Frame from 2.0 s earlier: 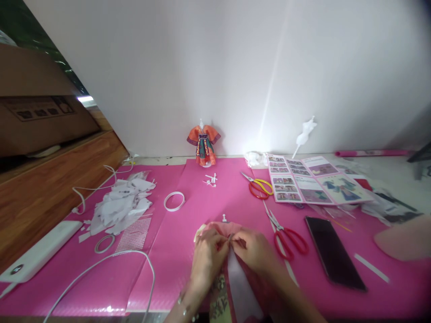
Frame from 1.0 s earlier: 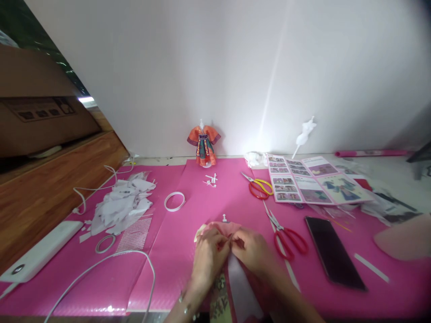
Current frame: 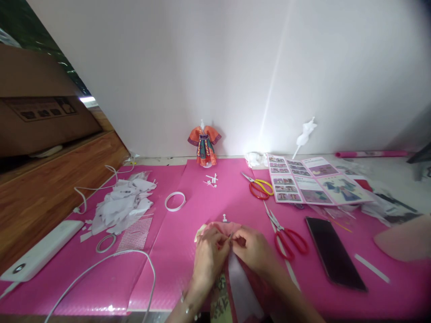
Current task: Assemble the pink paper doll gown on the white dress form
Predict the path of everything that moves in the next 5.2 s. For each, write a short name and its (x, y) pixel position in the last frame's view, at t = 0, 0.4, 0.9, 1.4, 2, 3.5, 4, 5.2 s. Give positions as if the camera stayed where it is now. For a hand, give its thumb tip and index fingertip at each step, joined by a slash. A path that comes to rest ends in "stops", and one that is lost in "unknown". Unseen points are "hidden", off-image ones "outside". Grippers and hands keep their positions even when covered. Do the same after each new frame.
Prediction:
right hand: (237, 242)/(233, 244) (238, 243)/(234, 246) (238, 242)/(234, 245) (238, 243)/(234, 247) (237, 242)/(233, 243) (235, 233)/(234, 238) (234, 232)/(231, 236) (236, 243)/(231, 248)

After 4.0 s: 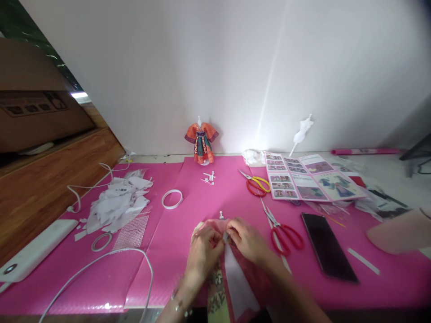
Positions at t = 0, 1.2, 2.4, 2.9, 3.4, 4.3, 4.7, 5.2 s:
right hand: (231, 229)/(228, 233) (232, 240)/(228, 245) (231, 230)/(228, 234) (228, 233)/(225, 234) (228, 232)/(227, 238) (228, 231)/(226, 237) (232, 242)/(230, 246) (232, 241)/(230, 248)

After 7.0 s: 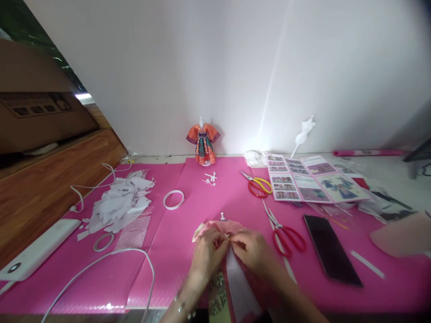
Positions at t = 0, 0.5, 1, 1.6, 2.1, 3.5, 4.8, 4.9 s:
right hand: (234, 242)/(235, 254) (234, 242)/(231, 251) (234, 241)/(236, 254) (235, 241)/(238, 253) (235, 242)/(238, 254) (235, 242)/(236, 248) (239, 233)/(237, 237) (240, 231)/(237, 235)

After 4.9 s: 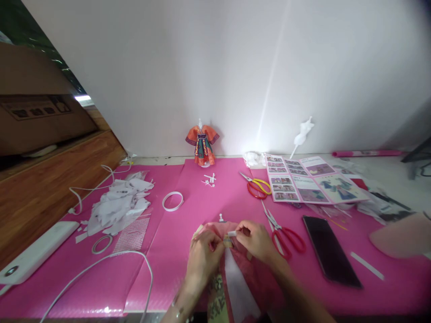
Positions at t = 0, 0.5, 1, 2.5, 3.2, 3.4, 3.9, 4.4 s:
small white tape backing piece: (232, 233) (236, 210) (220, 183) (218, 192) stops
left hand: (220, 242)/(218, 251) (215, 243)/(217, 250) (197, 251)/(199, 257) (200, 248)/(203, 255) (220, 237)/(221, 245) (217, 239)/(218, 246) (216, 238)/(217, 245) (211, 237)/(214, 243)
right hand: (239, 232)/(236, 236) (241, 210)/(241, 214) (218, 183)/(221, 186) unknown

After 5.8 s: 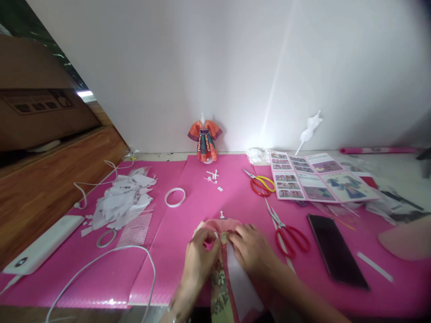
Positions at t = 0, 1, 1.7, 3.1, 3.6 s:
left hand: (216, 239)/(215, 246) (221, 238)/(224, 243) (225, 237)/(228, 239) (231, 248)/(232, 241) (225, 249)/(227, 241)

